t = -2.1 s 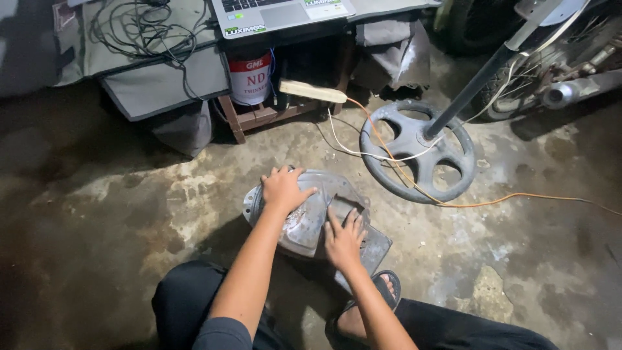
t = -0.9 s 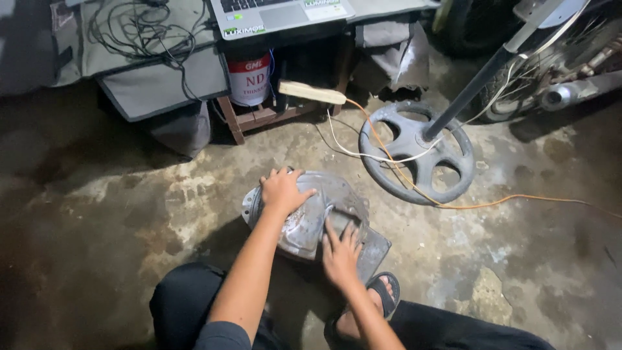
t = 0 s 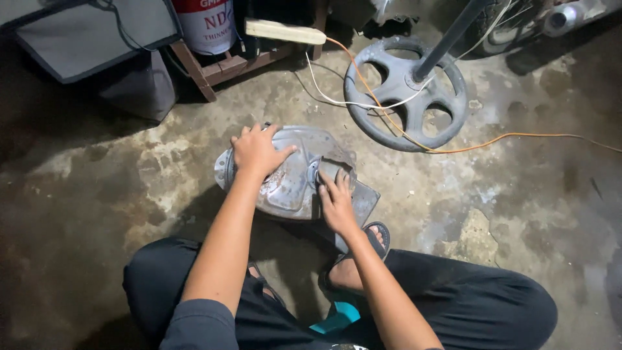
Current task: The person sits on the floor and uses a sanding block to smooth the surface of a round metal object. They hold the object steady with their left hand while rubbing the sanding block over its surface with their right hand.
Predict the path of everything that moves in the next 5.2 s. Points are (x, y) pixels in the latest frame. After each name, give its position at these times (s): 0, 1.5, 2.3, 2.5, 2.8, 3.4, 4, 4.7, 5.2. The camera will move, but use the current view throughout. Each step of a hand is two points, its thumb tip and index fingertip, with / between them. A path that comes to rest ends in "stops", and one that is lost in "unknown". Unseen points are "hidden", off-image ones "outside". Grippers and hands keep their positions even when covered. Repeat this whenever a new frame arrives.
right hand: (322, 187)/(318, 171) (323, 198)/(314, 174) (321, 201)/(316, 176) (320, 201)/(315, 175) (320, 201)/(315, 175) (320, 197)/(319, 172) (324, 195)/(317, 171) (322, 200)/(311, 176) (325, 206)/(312, 176)

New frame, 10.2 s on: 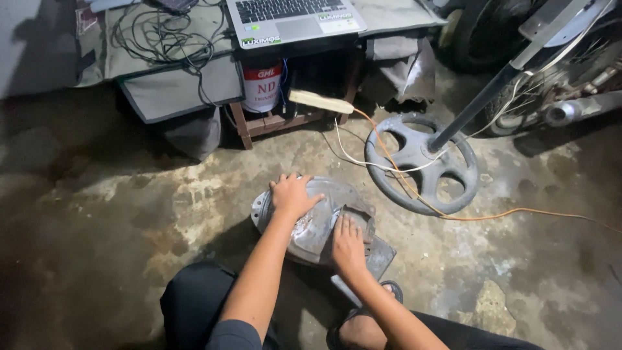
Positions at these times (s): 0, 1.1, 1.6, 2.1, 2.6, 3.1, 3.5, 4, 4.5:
folded gray sandpaper pad: (354, 224) (352, 234) (355, 240) (358, 235) (360, 227) (360, 223) (357, 227) (364, 225) (363, 220)
right hand: (340, 238)/(341, 217) (322, 248)/(341, 225) (322, 247)/(346, 229) (323, 245)/(346, 226) (326, 241)/(348, 221) (330, 239)/(345, 221) (327, 244)/(343, 223) (344, 241)/(352, 221) (349, 234)/(348, 214)

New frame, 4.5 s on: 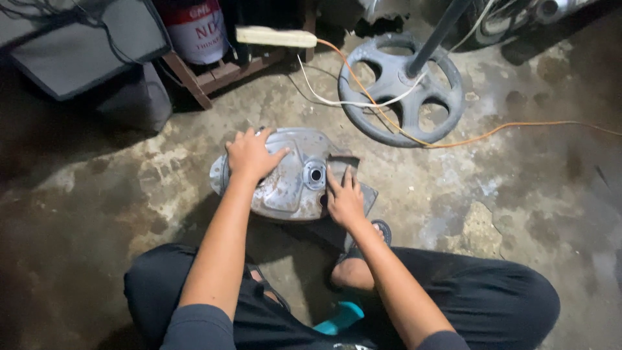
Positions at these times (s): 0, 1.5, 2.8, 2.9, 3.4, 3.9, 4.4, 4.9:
folded gray sandpaper pad: (342, 172) (340, 185) (339, 184) (337, 192) (343, 178) (339, 188) (339, 189) (342, 179)
right hand: (329, 190)/(326, 169) (326, 208)/(327, 180) (324, 202)/(324, 177) (322, 212)/(322, 186) (326, 197)/(330, 171) (322, 209)/(326, 181) (322, 211)/(325, 181) (324, 201)/(327, 174)

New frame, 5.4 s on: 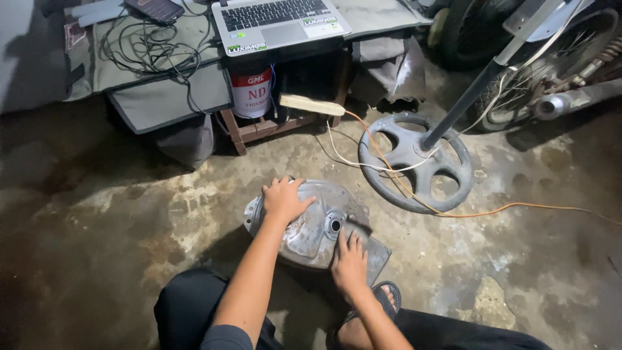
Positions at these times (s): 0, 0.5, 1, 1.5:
folded gray sandpaper pad: (355, 238) (355, 232) (358, 224) (354, 236)
right hand: (337, 254)/(341, 230) (334, 246)/(343, 224) (330, 239)/(345, 219) (327, 250)/(341, 231)

